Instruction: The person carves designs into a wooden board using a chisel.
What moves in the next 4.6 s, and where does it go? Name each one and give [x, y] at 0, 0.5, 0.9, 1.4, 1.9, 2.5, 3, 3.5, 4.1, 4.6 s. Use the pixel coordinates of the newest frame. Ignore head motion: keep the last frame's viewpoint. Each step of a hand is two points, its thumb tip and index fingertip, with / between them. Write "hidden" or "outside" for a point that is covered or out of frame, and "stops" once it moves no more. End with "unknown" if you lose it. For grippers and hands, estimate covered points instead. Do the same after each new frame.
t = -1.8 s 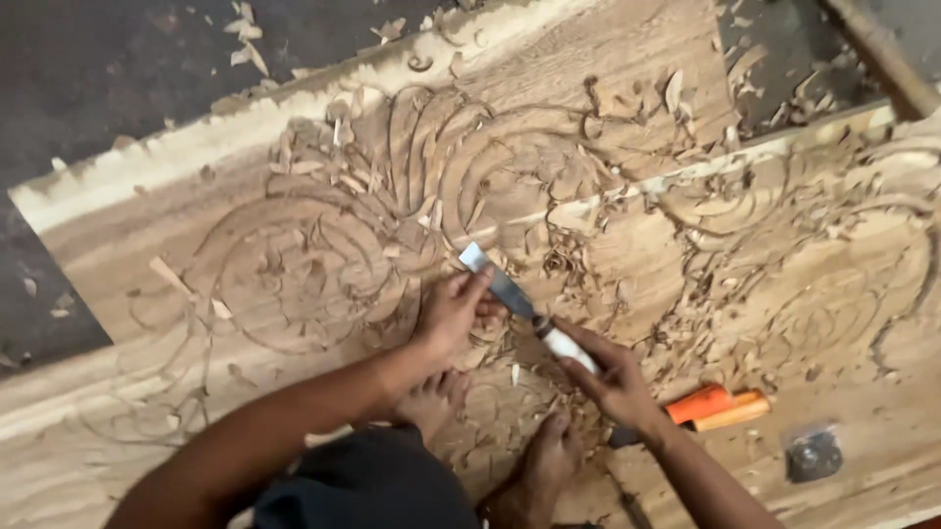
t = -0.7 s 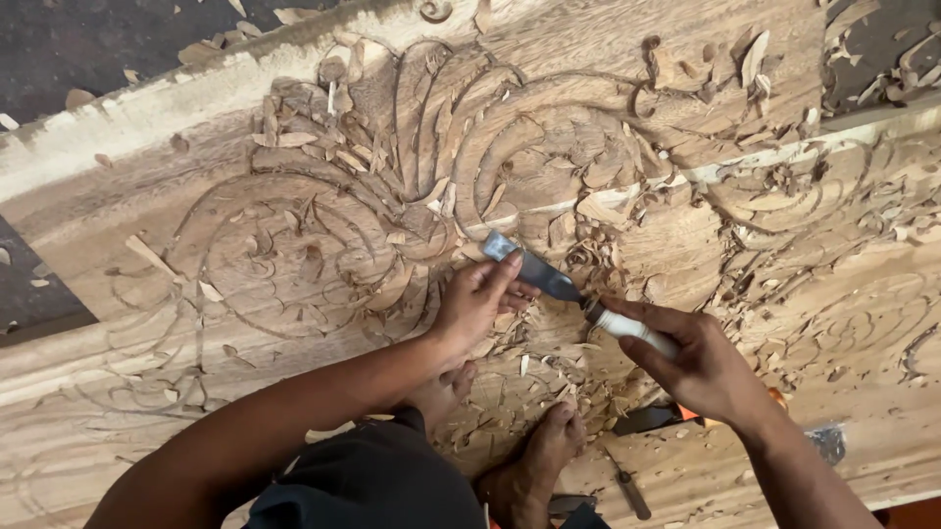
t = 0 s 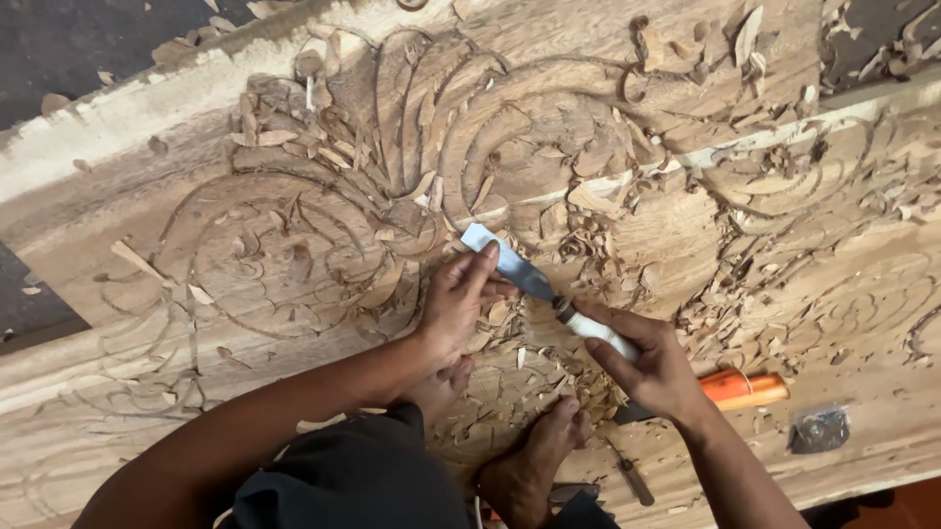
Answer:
white-handled chisel: [556, 303] [539, 309] [538, 305] [537, 306] [527, 313] [516, 318] [491, 322] [528, 327] [546, 319] [530, 318]
left hand: [490, 253]/[502, 268] [490, 251]/[500, 260] [487, 249]/[497, 262] [485, 247]/[496, 260] [482, 251]/[492, 263] [476, 246]/[485, 264] [459, 234]/[464, 246] [486, 265]/[494, 272] [494, 264]/[502, 281] [485, 260]/[492, 275]
right hand: [592, 347]/[581, 307] [566, 352]/[561, 313] [653, 361]/[623, 326] [675, 380]/[629, 347] [659, 378]/[601, 351] [619, 385]/[573, 362] [548, 375]/[523, 347] [543, 377]/[547, 333] [570, 365]/[567, 324] [551, 361]/[551, 321]

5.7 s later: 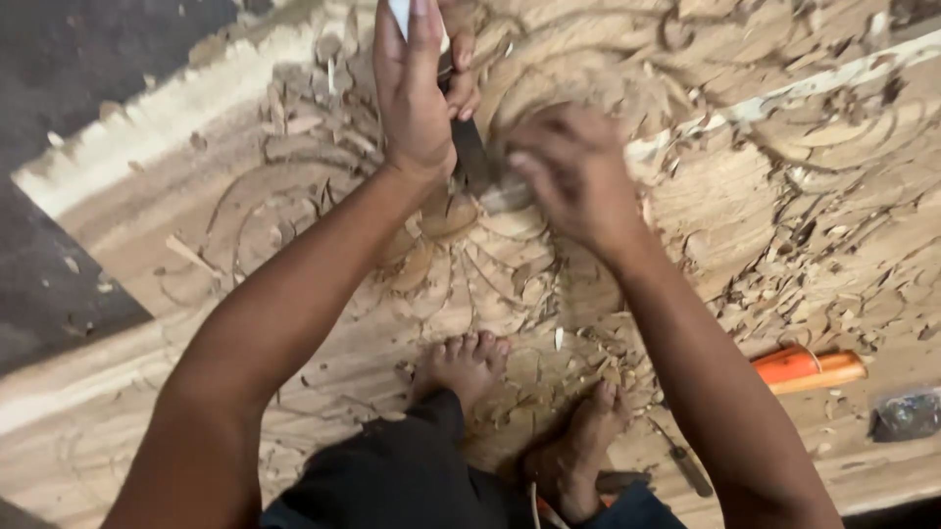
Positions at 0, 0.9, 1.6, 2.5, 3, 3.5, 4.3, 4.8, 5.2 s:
white-handled chisel: [445, 73] [462, 76] [429, 95] [473, 76] [469, 77] [451, 75] [378, 113] [339, 126] [377, 105]
left hand: [425, 8]/[447, 2] outside [412, 43]/[408, 11] [482, 9]/outside outside/[484, 23] outside [372, 89]/[384, 76] [295, 102]/[330, 86] [364, 65]/[381, 72]
right hand: [529, 141]/[526, 113] [487, 143]/[489, 130] [480, 167]/[481, 149] [495, 128]/[498, 118] [491, 122]/[493, 111] [486, 129]/[487, 114] [466, 163]/[463, 140] [545, 103]/[532, 119] [536, 171]/[525, 176]

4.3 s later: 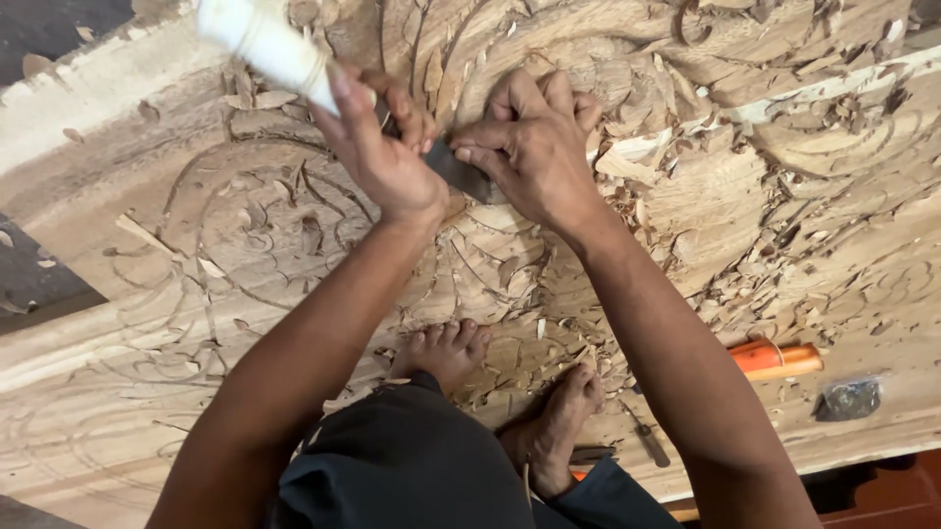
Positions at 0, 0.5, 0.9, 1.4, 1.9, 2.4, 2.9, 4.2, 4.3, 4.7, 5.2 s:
white-handled chisel: [360, 106] [318, 129] [361, 101] [366, 110] [353, 158] [373, 245] [298, 134] [351, 190] [358, 211] [406, 100] [469, 110]
left hand: [356, 83]/[369, 64] [268, 102]/[307, 82] [347, 57]/[366, 63] [365, 73]/[378, 87] [334, 121]/[354, 141] [345, 220]/[362, 218] [300, 95]/[317, 122] [345, 156]/[360, 166] [344, 167]/[359, 170] [405, 16]/[417, 48] [496, 6]/[485, 54]
right hand: [456, 162]/[453, 138] [548, 111]/[533, 127] [530, 174]/[519, 180] [455, 175]/[457, 153] [455, 190]/[453, 166] [459, 210]/[458, 193] [513, 189]/[482, 194] [455, 188]/[453, 169] [460, 190]/[458, 171] [489, 150]/[481, 138] [483, 142]/[493, 128]

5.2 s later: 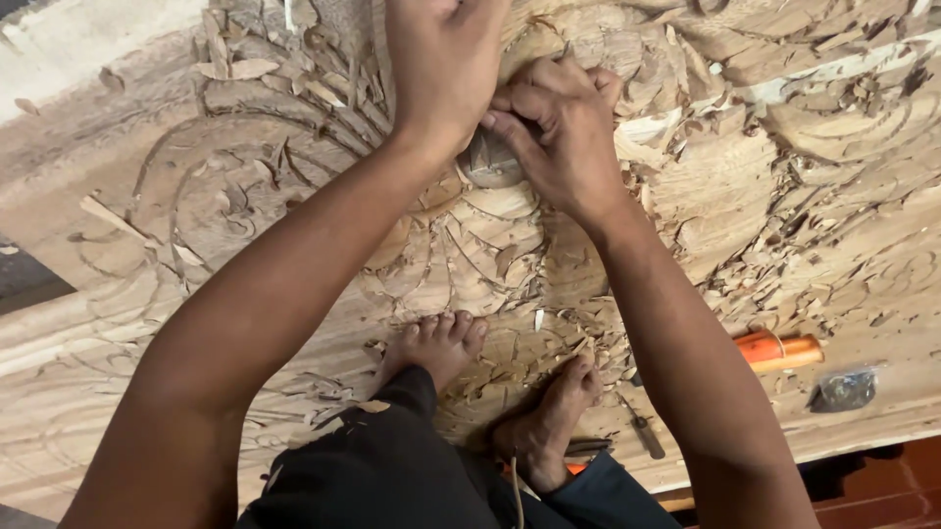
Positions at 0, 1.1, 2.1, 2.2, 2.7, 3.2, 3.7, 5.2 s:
white-handled chisel: [468, 88] [393, 86] [254, 11] [275, 37] [429, 259] [356, 204] [363, 191] [475, 303]
left hand: outside/[486, 26] [400, 12]/[418, 26] outside/[271, 9] outside/[282, 37] [381, 260]/[397, 237] [301, 250]/[286, 209] [316, 235]/[302, 179] [444, 392]/[476, 295]
right hand: [482, 123]/[494, 108] [498, 118]/[495, 114] [505, 191]/[502, 152] [510, 212]/[504, 187] [519, 231]/[485, 229] [438, 179]/[417, 191] [448, 166]/[415, 185] [508, 228]/[499, 256]

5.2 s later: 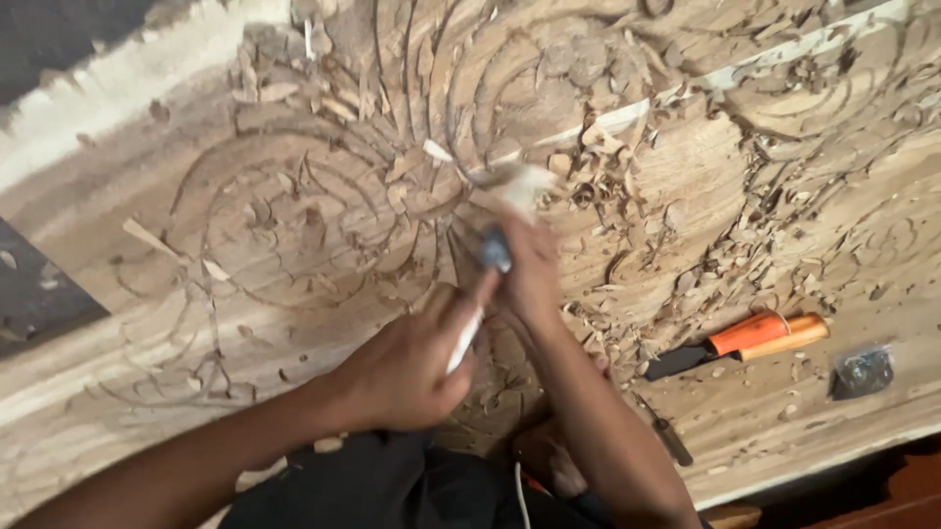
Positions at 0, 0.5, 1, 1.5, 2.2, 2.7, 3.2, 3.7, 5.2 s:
white-handled chisel: [487, 284] [399, 192] [549, 279] [552, 273] [574, 263] [548, 267] [514, 269] [492, 266] [565, 260]
left hand: [466, 368]/[487, 271] [419, 285]/[401, 187] [528, 323]/[533, 252] [515, 219]/[523, 226] [516, 207]/[528, 220] [507, 211]/[520, 219] [494, 199]/[507, 206] [476, 192]/[474, 206] [513, 206]/[518, 210]
right hand: [511, 216]/[505, 242] [510, 206]/[500, 163] [540, 286]/[530, 248] [570, 299]/[550, 254] [600, 275]/[567, 242] [571, 287]/[545, 247] [527, 298]/[515, 253] [506, 300]/[503, 245] [593, 280]/[559, 244]

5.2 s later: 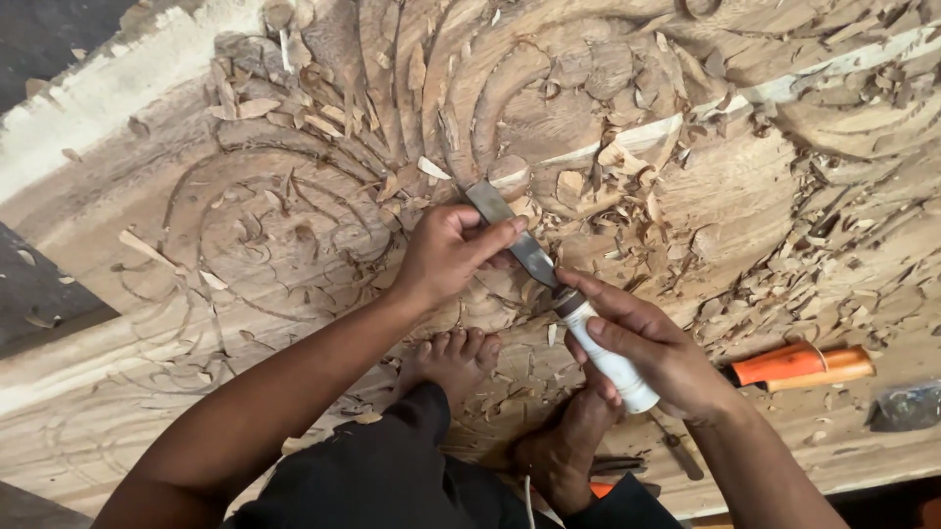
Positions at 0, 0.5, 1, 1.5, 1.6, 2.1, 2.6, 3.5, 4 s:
white-handled chisel: [563, 295] [545, 287] [499, 262] [543, 290] [546, 285] [559, 284] [546, 275] [504, 280] [552, 281]
left hand: [510, 229]/[518, 230] [507, 223]/[512, 230] [478, 203]/[485, 216] [501, 234]/[494, 245] [507, 234]/[505, 241] [513, 231]/[518, 229] [506, 217]/[510, 224] [461, 223]/[465, 218] [503, 232]/[510, 229]
right hand: [589, 327]/[558, 275] [569, 317]/[543, 270] [512, 304]/[506, 248] [572, 334]/[564, 284] [576, 332]/[568, 284] [591, 329]/[580, 279] [574, 317]/[564, 273] [524, 337]/[529, 291] [580, 321]/[569, 273]

